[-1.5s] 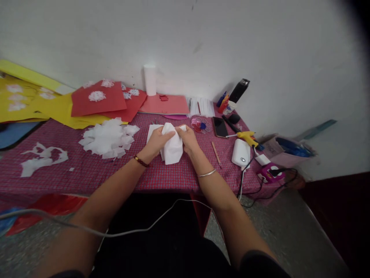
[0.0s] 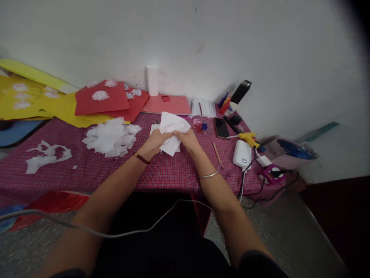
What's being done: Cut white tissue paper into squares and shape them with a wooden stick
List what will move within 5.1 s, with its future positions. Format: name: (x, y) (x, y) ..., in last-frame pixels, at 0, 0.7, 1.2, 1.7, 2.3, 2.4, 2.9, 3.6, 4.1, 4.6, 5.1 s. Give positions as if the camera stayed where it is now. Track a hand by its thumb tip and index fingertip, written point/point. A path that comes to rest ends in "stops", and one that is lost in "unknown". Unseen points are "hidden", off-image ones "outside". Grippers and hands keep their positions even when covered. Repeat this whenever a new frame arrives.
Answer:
white tissue paper sheet: (172, 130) (172, 131) (172, 131) (171, 130) (173, 127) (175, 129) (179, 131) (165, 126) (168, 127) (169, 130) (171, 121)
left hand: (176, 134)/(175, 130) (175, 134)/(175, 131) (173, 129)/(172, 127) (172, 129)/(170, 128) (172, 133)/(174, 135) (174, 134)/(175, 138) (178, 137)/(177, 140) (164, 120)/(165, 121) (172, 128)/(171, 123) (164, 121)/(166, 123) (173, 127)/(170, 121)
right hand: (173, 132)/(174, 126) (172, 132)/(174, 129) (171, 130)/(172, 131) (169, 131)/(171, 132) (174, 128)/(174, 136) (176, 127)/(175, 135) (175, 131)/(173, 132) (179, 123)/(176, 131) (176, 125)/(178, 133) (175, 125)/(177, 134) (188, 118)/(181, 127)

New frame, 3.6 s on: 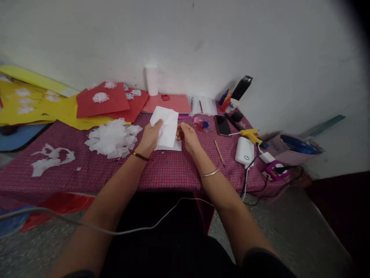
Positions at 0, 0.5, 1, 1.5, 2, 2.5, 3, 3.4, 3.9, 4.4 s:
white tissue paper sheet: (165, 126) (168, 127) (170, 130) (172, 120) (168, 114) (170, 117) (175, 115) (171, 114) (172, 116) (166, 117)
left hand: (164, 119)/(165, 120) (172, 127)/(171, 123) (165, 120)/(166, 122) (173, 126)/(171, 120) (171, 122)/(167, 119) (175, 124)/(173, 129) (176, 125)/(175, 135) (173, 117)/(172, 128) (175, 123)/(174, 133) (173, 124)/(171, 135)
right hand: (179, 122)/(177, 130) (176, 125)/(178, 132) (176, 124)/(178, 133) (188, 116)/(182, 126) (171, 130)/(172, 132) (175, 122)/(175, 131) (175, 123)/(175, 132) (178, 119)/(176, 132) (180, 118)/(179, 131) (173, 125)/(173, 134)

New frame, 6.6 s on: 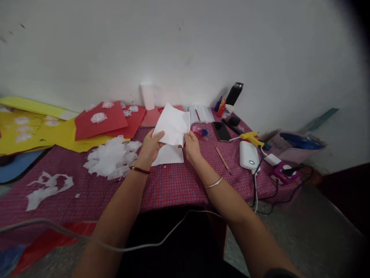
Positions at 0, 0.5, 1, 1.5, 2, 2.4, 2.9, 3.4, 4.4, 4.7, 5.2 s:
white tissue paper sheet: (172, 125) (160, 130) (167, 152) (172, 146) (173, 154) (175, 158) (173, 158) (173, 160) (173, 161) (177, 164) (178, 169)
left hand: (164, 131)/(163, 127) (154, 126)/(152, 127) (168, 136)/(168, 140) (169, 136)/(166, 135) (175, 141)/(171, 142) (176, 141)/(174, 148) (177, 143)/(175, 141) (172, 140)/(169, 147) (166, 133)/(164, 145) (178, 141)/(172, 152) (179, 143)/(177, 151)
right hand: (184, 135)/(182, 133) (184, 131)/(185, 127) (170, 151)/(171, 146) (177, 138)/(176, 136) (177, 138)/(180, 144) (180, 134)/(183, 143) (180, 133)/(183, 143) (177, 135)/(182, 144) (175, 137)/(176, 142) (179, 138)/(178, 137) (175, 139)/(176, 141)

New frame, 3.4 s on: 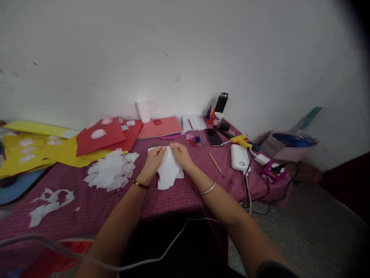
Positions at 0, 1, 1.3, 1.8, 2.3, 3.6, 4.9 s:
white tissue paper sheet: (168, 168) (168, 169) (172, 171) (173, 176) (167, 168) (173, 164) (166, 159)
left hand: (166, 149)/(164, 155) (160, 143)/(158, 154) (171, 150)/(166, 160) (172, 152)/(171, 159) (161, 143)/(158, 154) (165, 148)/(164, 158) (155, 143)/(153, 152)
right hand: (170, 144)/(175, 152) (168, 146)/(169, 151) (172, 147)/(172, 145) (169, 148)/(170, 149) (169, 143)/(167, 148) (173, 140)/(171, 149) (166, 152)/(166, 151)

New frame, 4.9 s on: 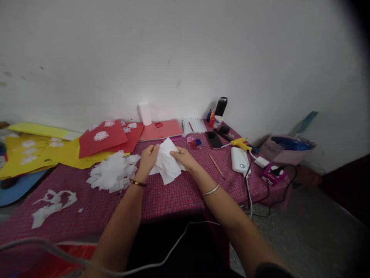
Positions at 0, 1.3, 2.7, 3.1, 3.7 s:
white tissue paper sheet: (168, 161) (182, 176) (169, 153) (167, 161) (169, 162)
left hand: (158, 145)/(156, 154) (176, 154)/(174, 161) (166, 152)/(165, 147) (163, 149)/(157, 149) (169, 151)/(167, 151)
right hand: (168, 154)/(168, 153) (170, 147)/(172, 156) (177, 145)/(178, 144) (172, 149)/(173, 149) (169, 150)/(171, 151)

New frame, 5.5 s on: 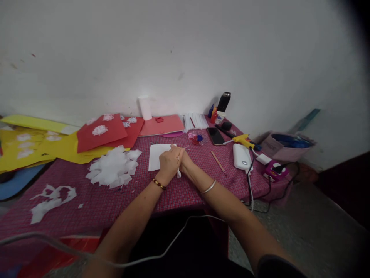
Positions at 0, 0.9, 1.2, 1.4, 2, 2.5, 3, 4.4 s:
white tissue paper sheet: (179, 171) (181, 175) (169, 156) (163, 154) (171, 160) (165, 159) (169, 165) (170, 165)
thin wooden stick: (184, 148) (170, 137) (166, 134) (159, 135) hidden hidden hidden hidden
left hand: (183, 150)/(179, 157) (181, 155)/(185, 147) (157, 138)/(160, 137) (149, 137)/(152, 140) (173, 151)/(174, 150) (162, 144)/(159, 144) (169, 149)/(170, 148) unknown
right hand: (169, 143)/(172, 152) (170, 147)/(174, 151) (173, 140)/(172, 144) (174, 138)/(169, 146) (175, 147)/(175, 135) (171, 150)/(170, 142) (170, 148)/(172, 153) (173, 141)/(174, 149)

